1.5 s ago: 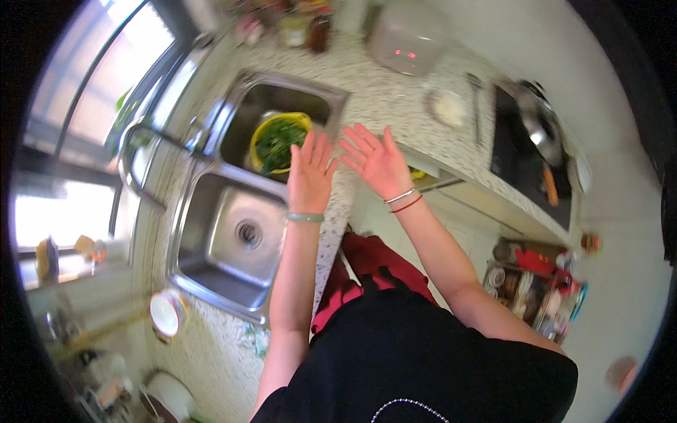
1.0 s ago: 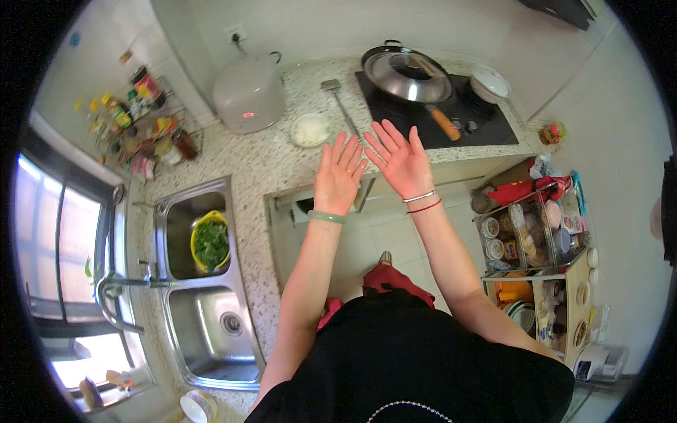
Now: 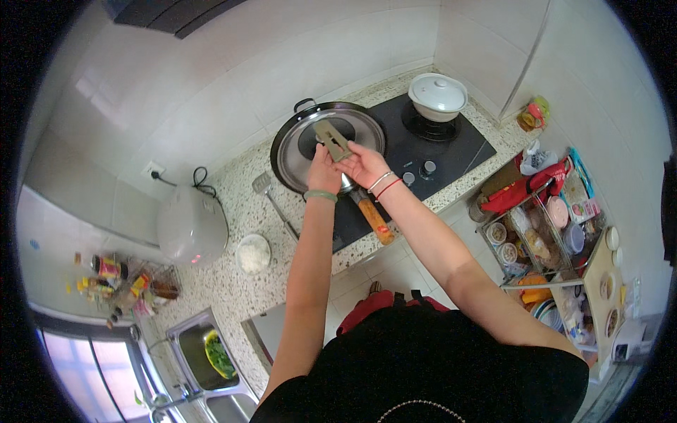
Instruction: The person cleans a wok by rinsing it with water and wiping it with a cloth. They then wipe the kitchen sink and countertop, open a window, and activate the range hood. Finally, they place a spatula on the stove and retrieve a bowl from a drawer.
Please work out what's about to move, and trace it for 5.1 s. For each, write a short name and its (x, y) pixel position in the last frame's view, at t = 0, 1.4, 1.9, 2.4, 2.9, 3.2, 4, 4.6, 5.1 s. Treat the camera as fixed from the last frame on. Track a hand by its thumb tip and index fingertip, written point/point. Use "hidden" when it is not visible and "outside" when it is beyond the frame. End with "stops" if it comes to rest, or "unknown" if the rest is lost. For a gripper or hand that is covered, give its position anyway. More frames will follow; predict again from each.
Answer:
steel and glass wok lid: (330, 143) (562, 198) (585, 221) (585, 198) (583, 188) (586, 187) (578, 194) stops
left hand: (317, 143)/(331, 141) (556, 205)/(559, 200) (581, 228)/(583, 229) (580, 209)/(581, 208) (574, 207)/(576, 203) (574, 206)/(577, 201) (561, 209)/(564, 206) (567, 184)/(567, 189) (523, 164)/(522, 160)
right hand: (350, 142)/(339, 143) (565, 225)/(563, 209) (584, 242)/(584, 233) (579, 220)/(581, 215) (572, 215)/(574, 211) (571, 214)/(574, 211) (564, 218)/(565, 214) (590, 208)/(578, 203) (548, 163)/(529, 156)

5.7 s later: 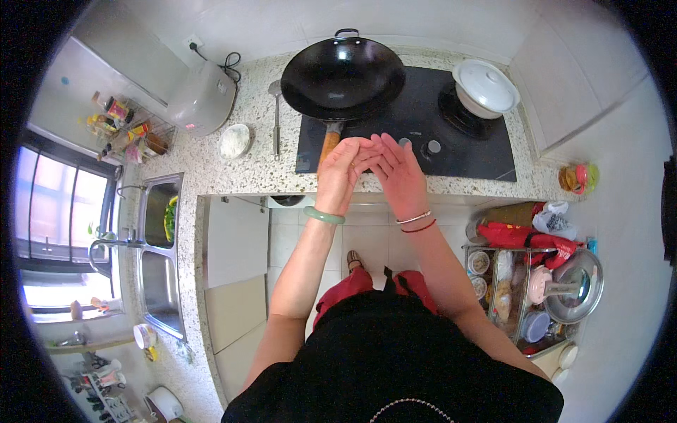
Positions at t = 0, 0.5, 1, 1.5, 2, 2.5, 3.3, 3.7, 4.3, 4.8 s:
black wok with wooden handle: (343, 79) (343, 79) (343, 79) (343, 79) (343, 79) (343, 79) (336, 79) (299, 87) (160, 220) (150, 295)
left hand: (353, 140)/(370, 143) (241, 164)/(241, 148) (168, 207)/(173, 195) (118, 269)/(117, 264) (130, 255)/(132, 251) (205, 162)/(234, 152) (341, 135)/(344, 149) (309, 155)/(307, 164) (203, 272)/(205, 275) (191, 315)/(192, 315)
right hand: (410, 144)/(383, 136) (246, 161)/(238, 159) (180, 203)/(179, 201) (124, 259)/(121, 255) (130, 244)/(130, 238) (254, 110)/(245, 114) (342, 127)/(325, 142) (305, 137)/(293, 157) (192, 261)/(198, 276) (185, 310)/(197, 320)

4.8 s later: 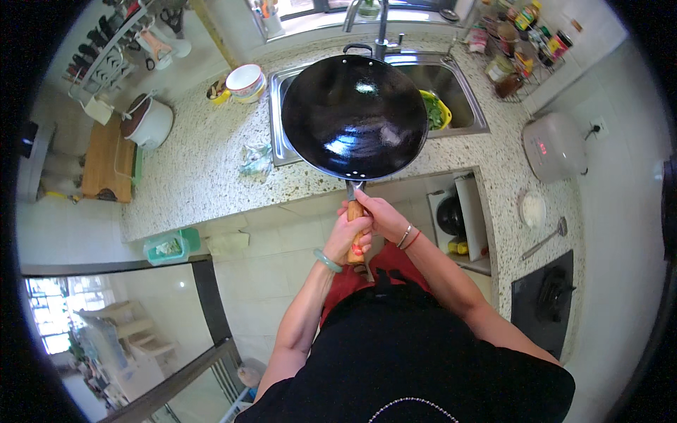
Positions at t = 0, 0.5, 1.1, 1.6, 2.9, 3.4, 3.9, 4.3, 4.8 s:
black wok with wooden handle: (354, 116) (332, 105) (332, 106) (333, 107) (333, 105) (332, 104) (332, 102) (331, 96) (338, 88)
left hand: (371, 219)/(368, 219) (356, 184)/(354, 184) (360, 177)/(357, 175) (357, 176)/(354, 177) (354, 167)/(355, 177) (353, 167)/(354, 178) (354, 166)/(354, 175) (355, 158)/(354, 164) (358, 170)/(355, 173)
right hand: (358, 191)/(345, 207) (385, 105)/(382, 125) (398, 45)/(387, 53) (406, 41)/(396, 49) (401, 42)/(404, 41) (402, 45)/(407, 41) (398, 48)/(405, 42) (350, 143)/(356, 165) (339, 160)/(340, 171)

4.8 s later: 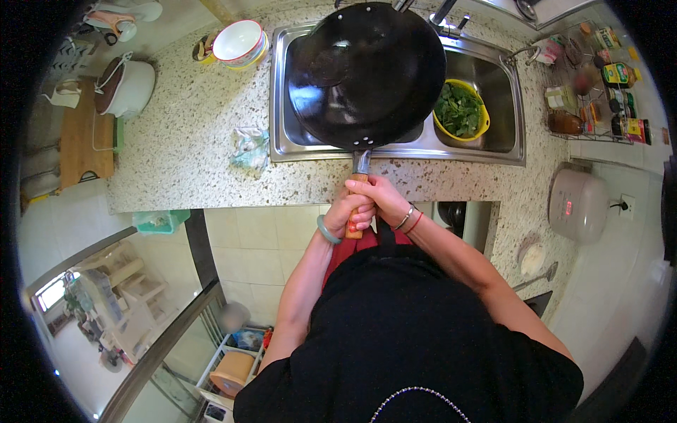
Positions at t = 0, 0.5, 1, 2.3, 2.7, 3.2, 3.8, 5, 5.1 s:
black wok with wooden handle: (366, 76) (336, 90) (326, 97) (330, 96) (320, 95) (325, 83) (335, 76) (312, 81) (318, 107)
left hand: (370, 196)/(367, 198) (351, 211)/(349, 211) (340, 215)/(338, 218) (348, 215)/(346, 216) (342, 213)/(343, 219) (343, 208)/(340, 211) (345, 203)/(339, 205) (326, 219)/(324, 223) (324, 235)/(324, 242)
right hand: (351, 181)/(349, 188) (323, 201)/(324, 208) (312, 206)/(316, 216) (320, 209)/(323, 215) (316, 208)/(324, 219) (316, 205)/(315, 216) (317, 207)/(315, 217) (296, 222)/(307, 230) (298, 233)/(306, 240)

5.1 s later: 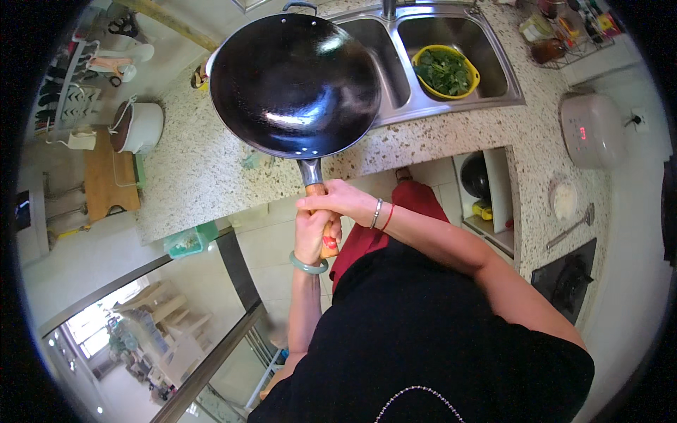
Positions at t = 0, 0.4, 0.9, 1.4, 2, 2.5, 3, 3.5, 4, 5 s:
black wok with wooden handle: (295, 86) (390, 124) (578, 234) (593, 306) (589, 306) (589, 303) (589, 301) (589, 300) (594, 294) (594, 294)
left hand: (330, 203)/(332, 210) (371, 249)/(372, 249) (503, 305)/(499, 305) (544, 333)/(541, 335) (546, 333)/(543, 334) (545, 330)/(543, 331) (547, 329)/(544, 329) (547, 332)/(543, 332) (558, 300)/(557, 293) (417, 125)/(408, 111)
right hand: (301, 202)/(314, 212) (352, 231)/(352, 238) (500, 285)/(490, 283) (551, 323)/(545, 319) (552, 322)/(547, 317) (551, 320)/(546, 313) (552, 317)/(547, 310) (556, 322)/(548, 313) (583, 328)/(584, 309) (422, 112)/(413, 97)

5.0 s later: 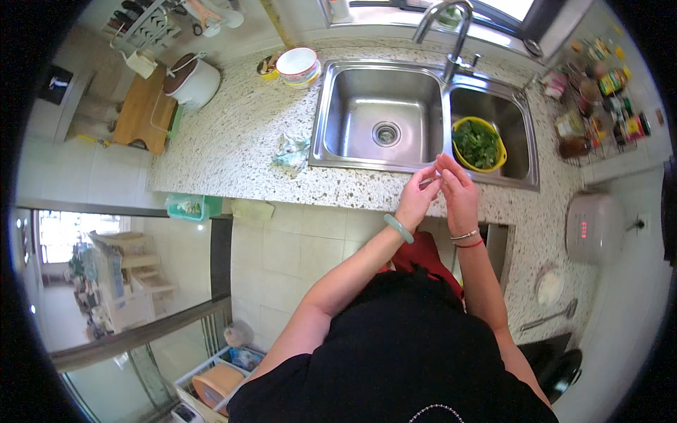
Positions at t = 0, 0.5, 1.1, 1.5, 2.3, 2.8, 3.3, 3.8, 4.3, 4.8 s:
white and blue cloth: (292, 153) (292, 153) (295, 150) (318, 145) (312, 132) (355, 154) (415, 146) (440, 139) (442, 97) (430, 60)
left hand: (439, 180)/(436, 167) (385, 143)/(378, 132) (308, 162)/(302, 149) (323, 157)/(324, 145) (324, 152)/(324, 137) (364, 170)/(360, 164) (424, 169)/(417, 149) (443, 168)/(444, 154) (444, 126)/(443, 114) (429, 80)/(430, 71)
right hand: (448, 171)/(444, 156) (399, 135)/(391, 131) (359, 130)/(353, 133) (342, 139)/(339, 142) (324, 131)/(324, 139) (365, 160)/(363, 161) (415, 153)/(418, 147) (444, 156)/(444, 146) (443, 117)/(444, 107) (431, 89)/(432, 78)

